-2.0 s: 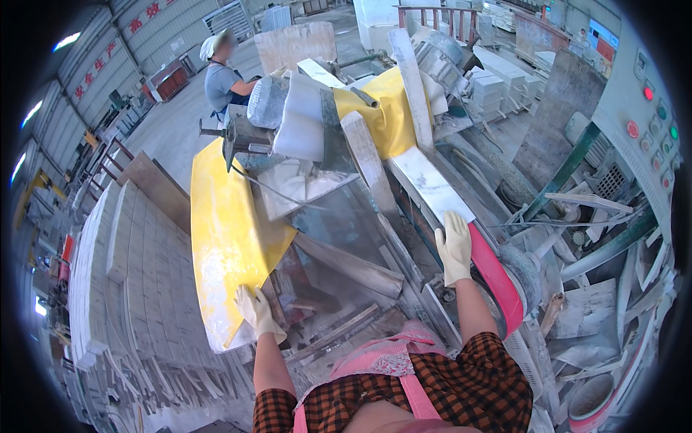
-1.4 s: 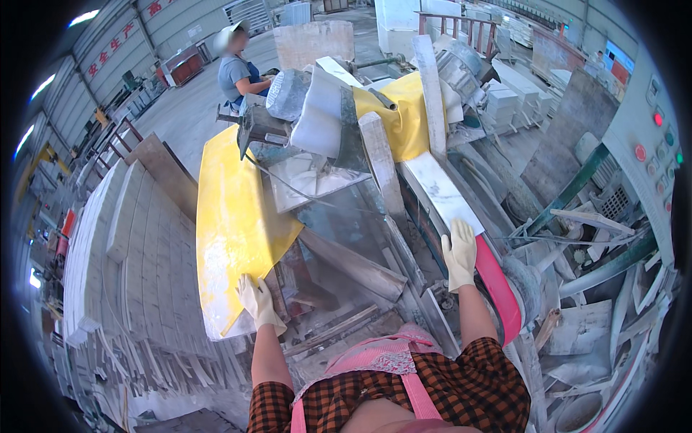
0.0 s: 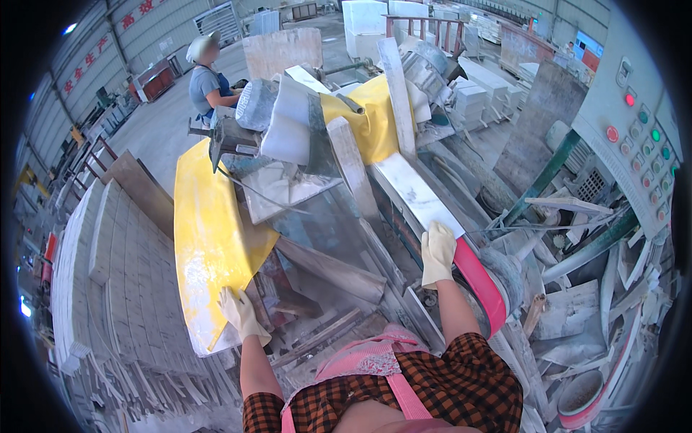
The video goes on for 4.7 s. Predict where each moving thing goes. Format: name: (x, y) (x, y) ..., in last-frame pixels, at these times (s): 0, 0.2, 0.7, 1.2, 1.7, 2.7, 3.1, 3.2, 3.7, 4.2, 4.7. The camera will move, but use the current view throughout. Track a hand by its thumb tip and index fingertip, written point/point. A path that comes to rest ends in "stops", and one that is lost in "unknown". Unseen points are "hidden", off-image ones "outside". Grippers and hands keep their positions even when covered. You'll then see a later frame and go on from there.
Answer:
white square marble tile: (446, 226) (446, 226) (446, 226) (446, 226) (446, 226) (446, 226) (446, 226) (446, 226) (462, 253) (467, 240) (450, 224)
right hand: (427, 232)/(432, 229) (427, 231)/(432, 230) (431, 231)/(434, 235) (432, 234)/(436, 233) (436, 238)/(439, 236) (440, 241)/(444, 237) (442, 243)/(446, 240) (442, 243)/(447, 241) (456, 262)/(456, 246) (455, 256)/(454, 236) (443, 244)/(438, 225)

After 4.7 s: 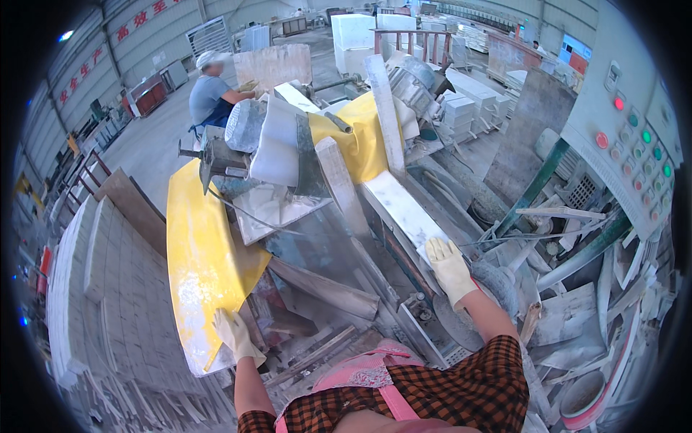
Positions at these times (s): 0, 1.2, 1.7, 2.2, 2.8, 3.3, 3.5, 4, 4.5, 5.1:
white square marble tile: (437, 248) (189, 328) (204, 323) hidden hidden hidden hidden hidden hidden hidden
white square marble tile: (424, 231) (424, 231) (424, 231) (429, 235) (414, 218) (403, 207) (402, 205) (239, 307) (213, 324) (211, 325)
left hand: (233, 313)/(221, 309) (210, 321)/(210, 319) (220, 324)/(205, 320) (215, 325)/(205, 321) (212, 324)/(202, 322) (211, 326)/(203, 325) (212, 322)/(204, 324) (219, 323)/(213, 327) (226, 317)/(211, 318) (221, 327)/(207, 326)
right hand: (435, 260)/(429, 242) (217, 330)/(216, 315) (295, 300)/(291, 285) (429, 259)/(424, 237) (413, 229)/(406, 213) (402, 220)/(396, 202) (401, 214)/(402, 205) (240, 305)/(243, 295) (231, 333)/(228, 322) (397, 262)/(401, 259)

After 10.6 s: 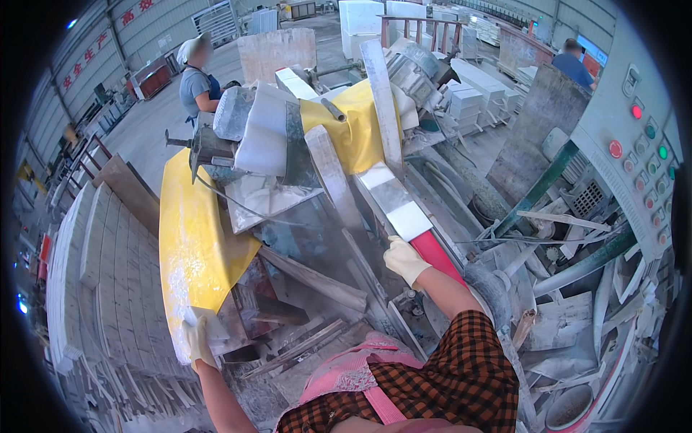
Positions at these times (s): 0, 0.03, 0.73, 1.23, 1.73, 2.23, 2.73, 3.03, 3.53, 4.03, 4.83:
left hand: (201, 318)/(187, 317) (201, 318)/(187, 317) (201, 318)/(185, 318) (202, 318)/(187, 317) (200, 319)/(187, 318) (200, 320)/(185, 320) (200, 319)/(187, 319) (200, 319)/(188, 318) (213, 322)/(202, 319) (208, 316)/(196, 318) (209, 317)/(191, 319)

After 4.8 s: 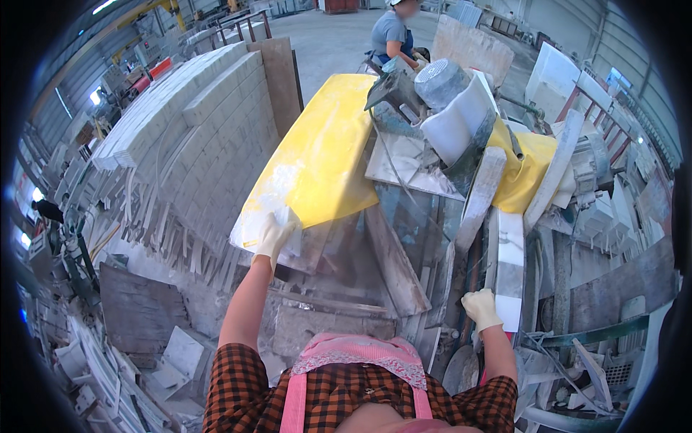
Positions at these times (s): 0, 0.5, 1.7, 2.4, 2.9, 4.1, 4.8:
white square marble tile: (508, 314) (507, 308) (510, 282) (308, 217) (286, 215) hidden hidden
grey-veined square marble tile: (510, 253) (510, 253) (510, 253) (510, 253) (510, 253) (510, 253) (501, 310)
left hand: (291, 225)/(271, 214) (289, 224)/(275, 218) (290, 224)/(274, 216) (300, 220)/(285, 211) (302, 221)/(278, 208) (285, 223)/(264, 211) (293, 216)/(272, 204)
right hand: (467, 301)/(470, 304) (487, 314)/(494, 296) (501, 292)/(510, 272) (314, 223)/(323, 214) (346, 240)/(348, 227) (489, 238)/(506, 223) (495, 279)/(506, 262)

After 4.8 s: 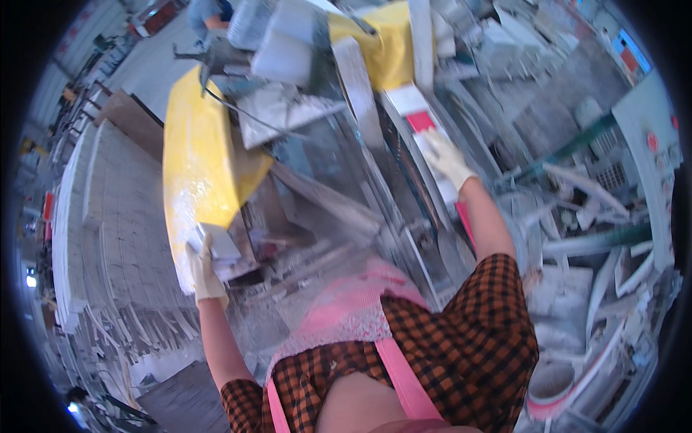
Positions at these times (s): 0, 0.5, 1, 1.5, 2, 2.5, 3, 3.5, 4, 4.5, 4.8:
grey-veined square marble tile: (444, 182) (454, 185) (439, 157) (403, 141) (212, 236) (210, 232) hidden hidden hidden hidden hidden
white square marble tile: (407, 101) (407, 101) (407, 101) (407, 101) (407, 101) (407, 101) (414, 112) (444, 170) (451, 180) (450, 186) (455, 177)
left hand: (207, 233)/(189, 237) (206, 232)/(193, 233) (206, 233)/(192, 232) (214, 230)/(198, 235) (207, 234)/(202, 234) (219, 238)/(183, 240) (213, 248)/(181, 248) (213, 238)/(182, 240) (212, 233)/(181, 236) (217, 236)/(188, 238) (222, 229)/(188, 233)
right hand: (426, 155)/(426, 133) (451, 189)/(450, 164) (443, 173)/(437, 143) (420, 141)/(423, 125) (208, 240)/(216, 217) (326, 156)/(325, 150) (400, 113)/(414, 99) (435, 167)/(443, 146) (447, 196)/(455, 162) (440, 185)/(451, 159) (447, 179)/(452, 157)

